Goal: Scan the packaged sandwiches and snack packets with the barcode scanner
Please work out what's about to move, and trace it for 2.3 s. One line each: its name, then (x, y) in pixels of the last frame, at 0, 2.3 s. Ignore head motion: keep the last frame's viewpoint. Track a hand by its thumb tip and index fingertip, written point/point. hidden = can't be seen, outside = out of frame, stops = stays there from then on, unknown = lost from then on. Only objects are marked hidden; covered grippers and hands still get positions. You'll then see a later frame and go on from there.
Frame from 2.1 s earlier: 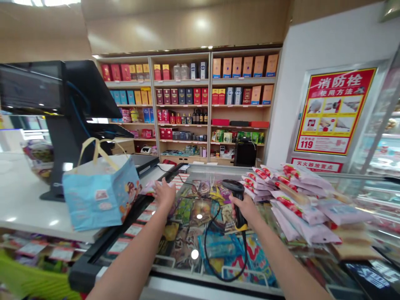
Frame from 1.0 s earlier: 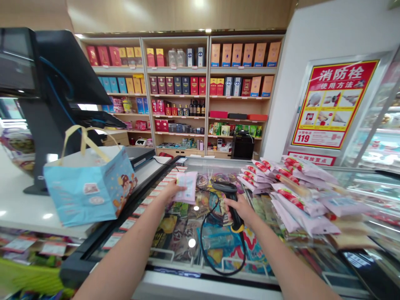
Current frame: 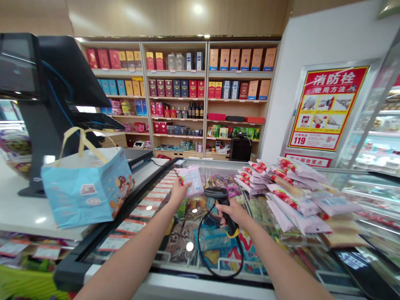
black and yellow barcode scanner: (223, 201) (302, 219)
pink sandwich packet: (191, 181) (286, 161)
left hand: (192, 182)/(186, 179) (280, 161)/(274, 164)
right hand: (215, 206)/(219, 211) (294, 224)/(287, 221)

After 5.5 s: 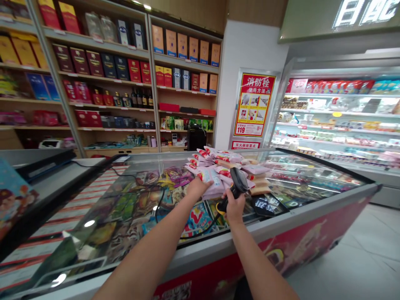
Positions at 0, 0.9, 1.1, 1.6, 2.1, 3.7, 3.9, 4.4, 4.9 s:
black and yellow barcode scanner: (237, 185) (233, 182) (219, 171) (200, 177) (206, 177) (122, 184) (108, 190) (147, 180) (207, 169)
pink sandwich packet: (211, 181) (188, 169) (182, 165) (175, 162) (178, 164) hidden (79, 198) (83, 195) (69, 198)
right hand: (227, 187)/(230, 187) (224, 185)/(226, 186) (210, 172)/(213, 175) (194, 181)/(199, 184) (198, 180)/(203, 183) (108, 190)/(123, 193) (91, 198)/(106, 196) (134, 187)/(143, 188) (199, 171)/(203, 176)

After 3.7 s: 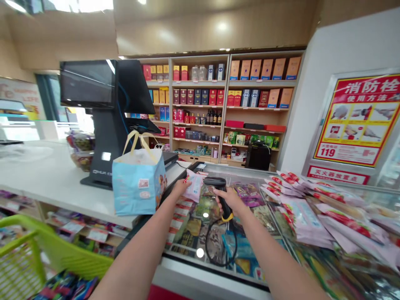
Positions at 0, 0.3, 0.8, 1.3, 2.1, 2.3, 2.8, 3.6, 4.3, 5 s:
black and yellow barcode scanner: (220, 188) (210, 190) (238, 190) (307, 198) (302, 207) (299, 207) (288, 205) (208, 189) (221, 188) (308, 201)
pink sandwich packet: hidden hidden hidden (281, 202) (250, 182) (253, 181) (248, 181) (186, 182) (177, 183) (177, 183)
pink sandwich packet: (306, 223) (306, 223) (306, 223) (306, 223) (306, 223) (306, 223) (306, 223) (306, 223) (306, 223) (300, 213)
right hand: (213, 191)/(219, 196) (202, 193)/(207, 194) (229, 193)/(234, 196) (297, 197)/(299, 204) (293, 207)/(295, 211) (291, 209)/(292, 211) (279, 207)/(284, 214) (199, 192)/(206, 194) (212, 190)/(218, 194) (297, 199)/(299, 205)

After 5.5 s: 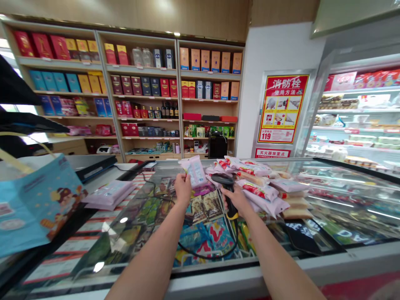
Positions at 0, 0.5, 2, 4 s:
black and yellow barcode scanner: (227, 187) (223, 191) (149, 195) (216, 186)
pink sandwich packet: (194, 171) (194, 173) (130, 198) (133, 198)
left hand: (187, 176)/(187, 178) (187, 178)/(187, 180) (126, 192)/(127, 193) (191, 182)/(187, 180)
right hand: (219, 188)/(223, 190) (215, 195)/(221, 198) (138, 201)/(147, 201) (207, 187)/(213, 193)

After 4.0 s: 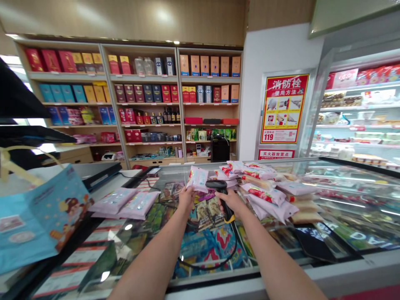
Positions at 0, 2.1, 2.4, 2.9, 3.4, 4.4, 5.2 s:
black and yellow barcode scanner: (221, 191) (149, 201) (190, 192) (231, 180) (229, 180) (217, 194) (183, 193)
pink sandwich packet: (198, 178) (110, 197) stops
pink sandwich packet: hidden hidden hidden (221, 180) (213, 187) (198, 182) (164, 185)
left hand: (195, 187)/(191, 185) (105, 204)/(92, 201) (173, 192)/(171, 191) (220, 169)/(216, 174) (207, 188)/(204, 192) (191, 185)/(192, 184) (158, 185)/(159, 185)
right hand: (212, 193)/(219, 198) (138, 207)/(147, 208) (182, 195)/(188, 199) (223, 182)/(227, 184) (220, 183)/(223, 185) (209, 197)/(214, 203) (173, 197)/(179, 201)

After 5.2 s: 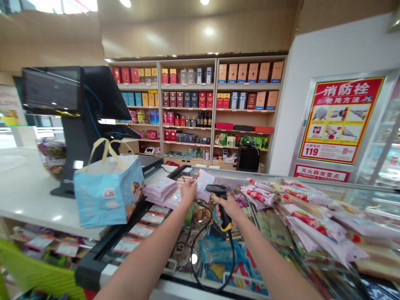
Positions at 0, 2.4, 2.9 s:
black and yellow barcode scanner: (221, 196) (260, 198) (251, 203)
pink sandwich packet: (204, 184) (176, 194) (176, 194)
right hand: (212, 198)/(217, 203) (250, 198)/(255, 207) (243, 205)/(245, 208)

